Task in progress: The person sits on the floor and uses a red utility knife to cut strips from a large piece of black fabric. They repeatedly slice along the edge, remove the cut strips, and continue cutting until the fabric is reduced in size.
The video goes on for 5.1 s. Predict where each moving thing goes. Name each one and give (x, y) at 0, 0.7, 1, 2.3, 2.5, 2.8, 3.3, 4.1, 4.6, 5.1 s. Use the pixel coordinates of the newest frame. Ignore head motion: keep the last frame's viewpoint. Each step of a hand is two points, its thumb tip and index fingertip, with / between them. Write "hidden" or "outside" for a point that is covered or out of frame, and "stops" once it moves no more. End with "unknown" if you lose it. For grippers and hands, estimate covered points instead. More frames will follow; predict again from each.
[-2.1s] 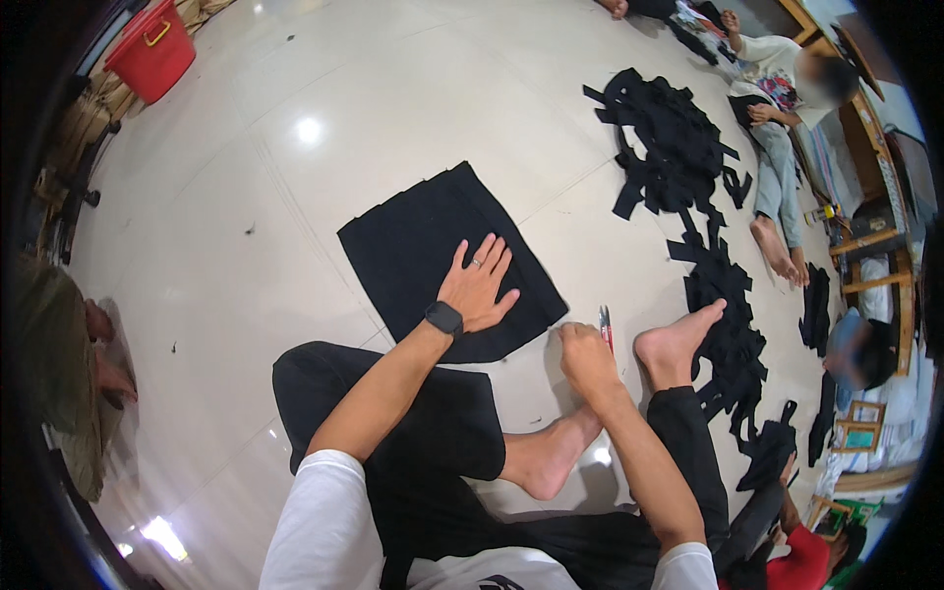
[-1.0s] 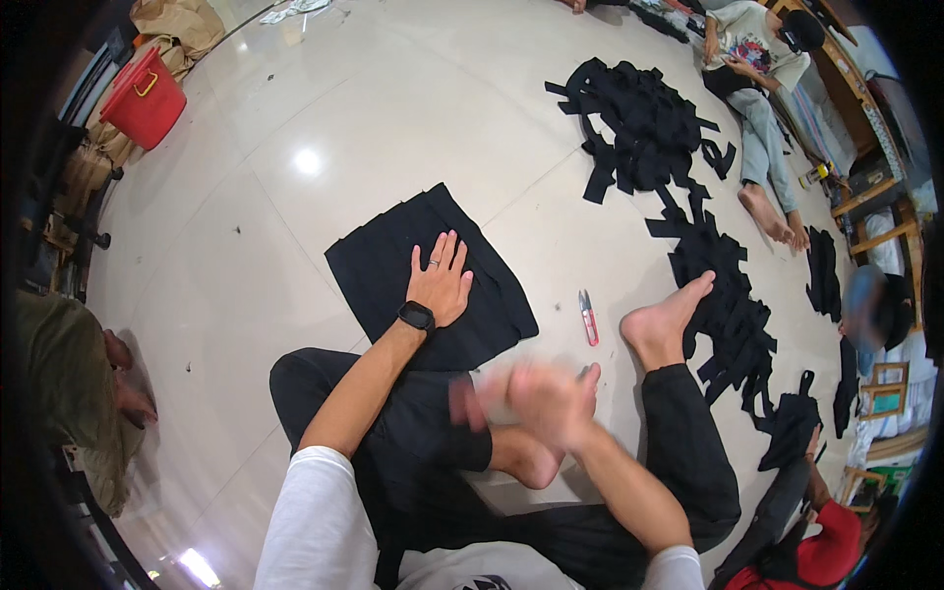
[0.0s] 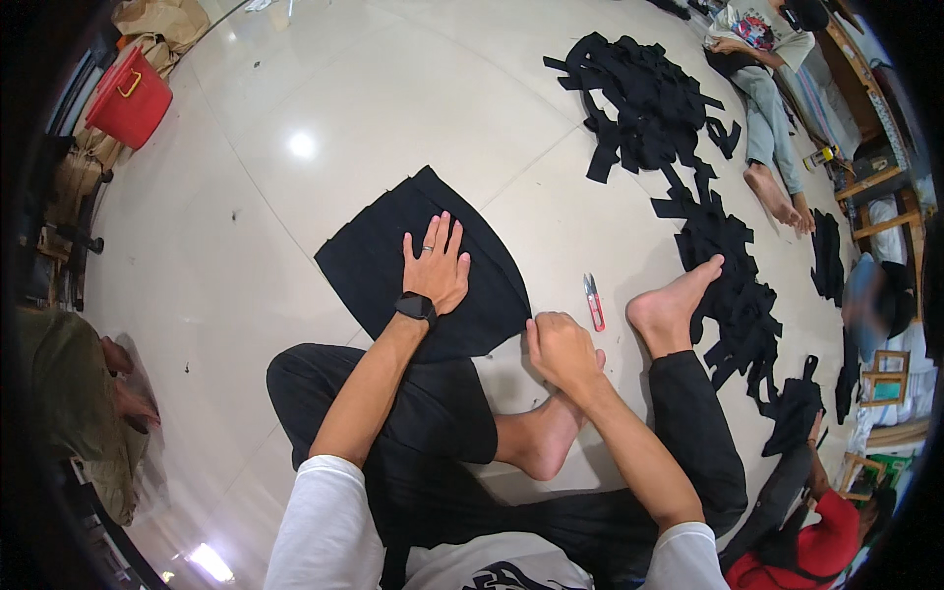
small wad of black thread: hidden hidden hidden (605, 377) (608, 380) (637, 416) (716, 521) (702, 525) stops
left hand: (464, 257)/(454, 225) (459, 255)/(453, 224) (448, 244)/(439, 213) (594, 379)/(595, 367) (591, 370)/(590, 362) (625, 402)/(629, 395) (533, 327)/(537, 309) (455, 303)/(457, 278) (450, 302)/(449, 278) (449, 302)/(450, 281)
right hand: (532, 329)/(541, 335) (628, 434)/(641, 443) (670, 485)/(682, 498) (600, 392)/(596, 369) (626, 424)/(624, 400) (642, 429)/(665, 398) (713, 532)/(715, 525) (704, 530)/(695, 524) (698, 521)/(699, 522) (695, 551)/(700, 549)

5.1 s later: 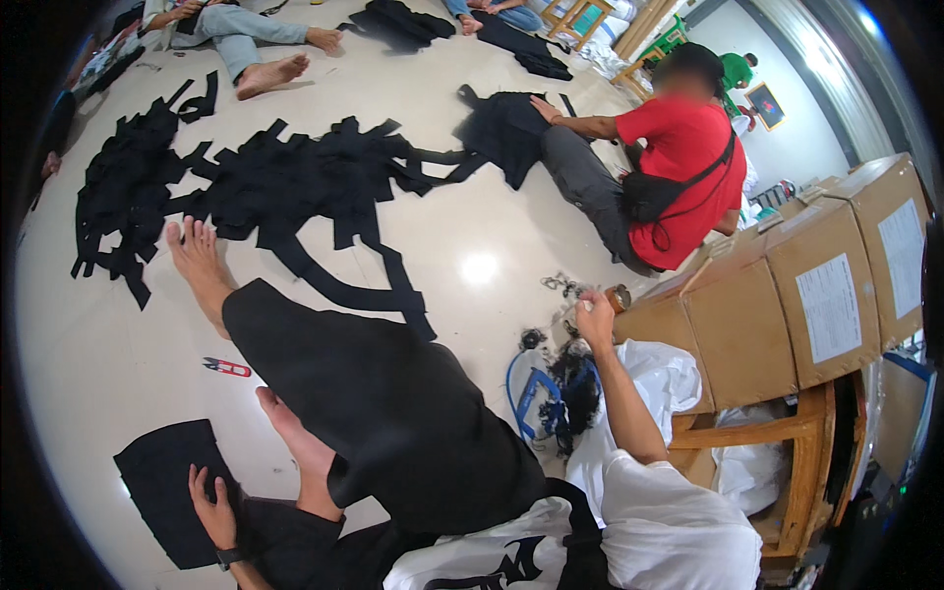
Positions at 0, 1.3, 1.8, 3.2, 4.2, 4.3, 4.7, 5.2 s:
black fabric panel: (174, 487) (174, 487) (174, 487) (174, 487) (182, 505) stops
large clump of black thread scraps: (575, 383) (582, 381) (574, 372) (569, 340) hidden hidden hidden hidden
left hand: (216, 481)/(202, 470) (217, 482)/(201, 469) (216, 483)/(202, 471) (226, 487)/(210, 474) (235, 466)/(225, 455) (237, 467)/(230, 459) (243, 475)/(240, 468) (248, 468)/(244, 456)
right hand: (582, 303)/(585, 294) (599, 392)/(604, 387) (588, 376)/(586, 366) (647, 266)/(648, 269) (231, 431)/(219, 416) (233, 427)/(223, 413) (229, 417)/(223, 406) (239, 439)/(251, 448)

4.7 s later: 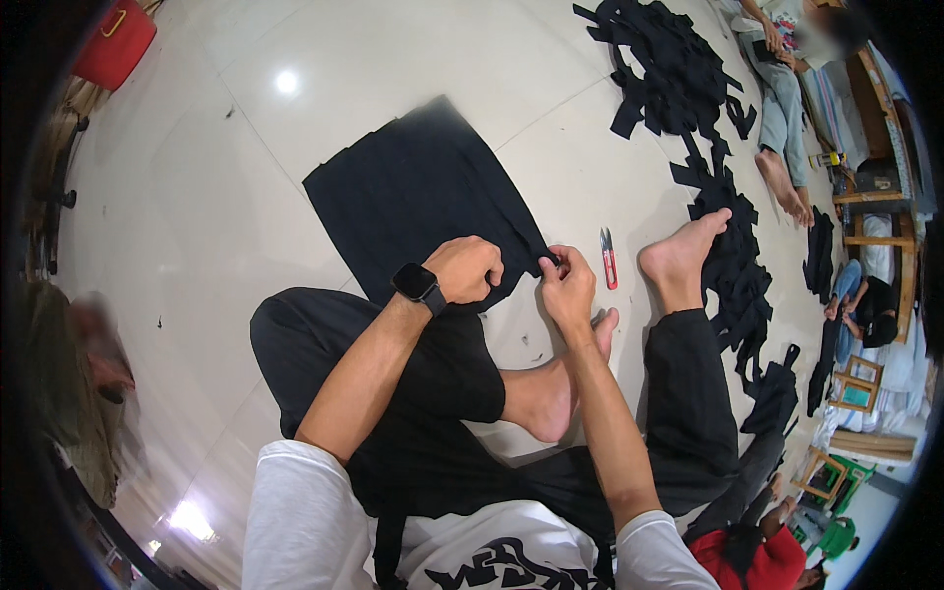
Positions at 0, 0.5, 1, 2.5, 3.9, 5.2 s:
left hand: (483, 285)/(488, 279) (503, 296)/(510, 287) (516, 280)/(520, 262) (502, 291)/(507, 285) (496, 314)/(494, 308) (501, 302)/(526, 262)
right hand: (545, 261)/(553, 251) (532, 281)/(524, 295) (535, 274)/(530, 277) (544, 264)/(557, 260) (530, 267)/(524, 274) (544, 265)/(544, 267)

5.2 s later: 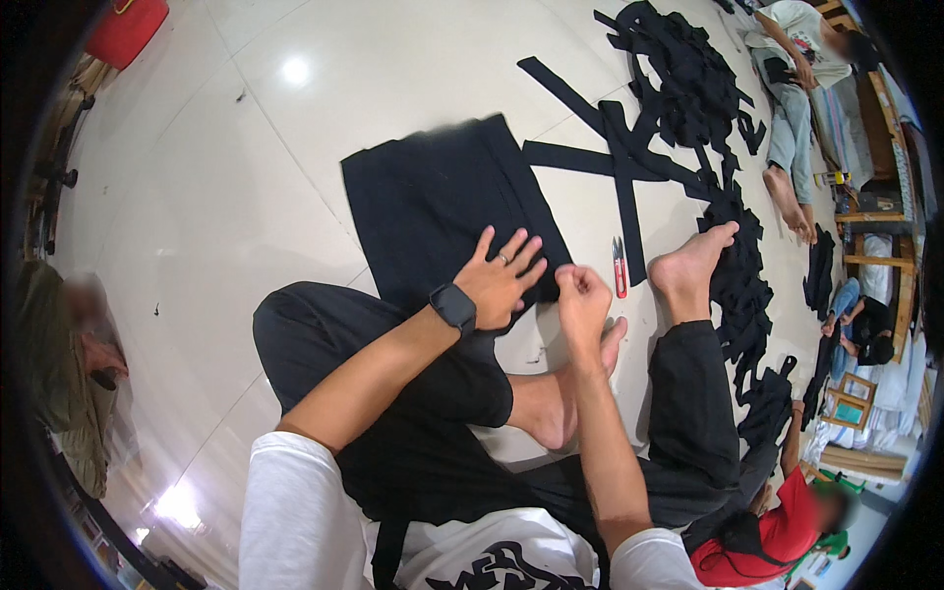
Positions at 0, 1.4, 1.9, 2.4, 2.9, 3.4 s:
black fabric panel: (447, 218) (465, 221) (478, 220) (477, 225) (483, 227) (479, 237)
left hand: (514, 304)/(541, 266) (510, 145)/(509, 128) (510, 149)/(507, 139) stops
right hand: (559, 269)/(558, 271) (529, 155)/(532, 147) (527, 153)/(519, 143) (629, 180)/(635, 156) (604, 102)/(609, 73) (526, 153)/(524, 146)

